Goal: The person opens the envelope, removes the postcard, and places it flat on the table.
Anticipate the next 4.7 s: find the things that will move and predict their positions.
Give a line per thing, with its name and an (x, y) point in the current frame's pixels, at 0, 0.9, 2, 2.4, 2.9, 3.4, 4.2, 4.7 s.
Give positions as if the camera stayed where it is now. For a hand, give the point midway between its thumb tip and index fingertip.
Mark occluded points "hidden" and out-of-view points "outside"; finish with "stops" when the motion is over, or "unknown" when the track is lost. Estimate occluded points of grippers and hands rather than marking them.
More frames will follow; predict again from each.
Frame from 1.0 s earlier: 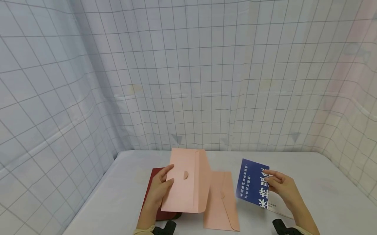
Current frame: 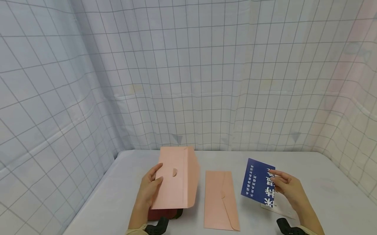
pink envelope: (176, 178) (166, 178) (157, 181) (156, 183) (156, 185) (157, 187) (159, 190) (159, 191)
blue postcard with large white characters: (259, 183) (267, 182) (276, 183) (278, 187) (280, 190) (279, 192) (282, 196) (283, 197)
left hand: (157, 171) (147, 172) (138, 176) (137, 177) (137, 179) (138, 181) (142, 183) (141, 183)
right hand: (264, 174) (270, 173) (281, 177) (283, 181) (285, 184) (282, 185) (286, 187) (289, 187)

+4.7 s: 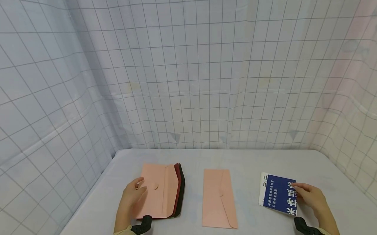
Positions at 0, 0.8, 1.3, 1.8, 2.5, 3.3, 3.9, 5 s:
left hand: (139, 182) (140, 182) (142, 180) (149, 177) (161, 175) (180, 178) (185, 182) (195, 188)
right hand: (287, 185) (291, 184) (288, 183) (283, 183) (270, 183) (263, 182) (260, 182) (244, 183)

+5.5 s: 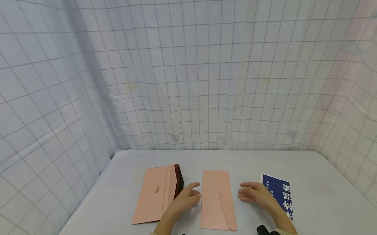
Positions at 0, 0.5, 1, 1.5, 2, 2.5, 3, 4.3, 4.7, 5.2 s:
pink envelope: (218, 199) (218, 199) (216, 200) (218, 199) (219, 200) (218, 197) (219, 197) (218, 192) (217, 191) (216, 189)
right hand: (235, 187) (230, 188) (229, 189) (228, 189) (227, 189) (225, 183) (222, 184) (215, 184) (215, 182) (218, 177)

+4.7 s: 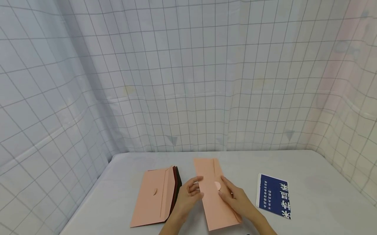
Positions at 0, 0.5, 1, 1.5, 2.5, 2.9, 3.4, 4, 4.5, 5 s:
blue postcard with four lines of text: hidden hidden (220, 176) (221, 178) (221, 177) (222, 176) (222, 176) (224, 179) (227, 181) (229, 184)
left hand: (197, 185) (194, 184) (194, 183) (193, 182) (191, 180) (191, 180) (191, 179) (193, 181) (196, 183) (196, 184)
right hand: (213, 183) (216, 177) (219, 173) (222, 172) (229, 170) (230, 170) (229, 172) (222, 177) (219, 179) (220, 181)

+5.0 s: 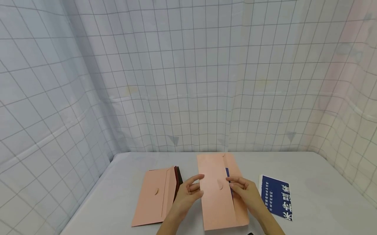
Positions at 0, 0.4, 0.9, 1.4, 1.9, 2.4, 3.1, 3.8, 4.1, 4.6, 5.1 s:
pink envelope: (220, 191) (219, 192) (218, 192) (216, 192) (215, 192) (213, 191) (212, 191) (209, 190) (208, 189) (204, 188) (199, 187)
blue postcard with four lines of text: (230, 185) (230, 193) (231, 194) (230, 193) (229, 193) (229, 192) (228, 191) (229, 189) (230, 189) (232, 187) (236, 185)
left hand: (198, 184) (197, 185) (196, 184) (194, 184) (192, 184) (190, 183) (189, 183) (187, 183) (185, 182) (181, 181) (176, 179)
right hand: (221, 181) (222, 181) (223, 181) (224, 180) (226, 180) (228, 180) (230, 179) (233, 179) (234, 178) (237, 177) (242, 175)

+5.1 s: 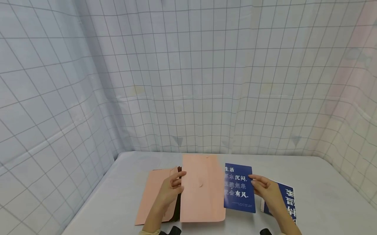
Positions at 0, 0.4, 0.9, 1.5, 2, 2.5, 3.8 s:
pink envelope: (201, 187) (197, 186) (186, 184) (175, 183) (164, 183) (160, 185) (160, 194)
blue postcard with four lines of text: (239, 187) (247, 186) (255, 185) (267, 184) (275, 185) (280, 188) (281, 200)
left hand: (179, 179) (175, 179) (163, 177) (152, 173) (141, 175) (136, 178) (139, 188)
right hand: (245, 178) (253, 176) (262, 177) (271, 176) (280, 178) (285, 182) (288, 194)

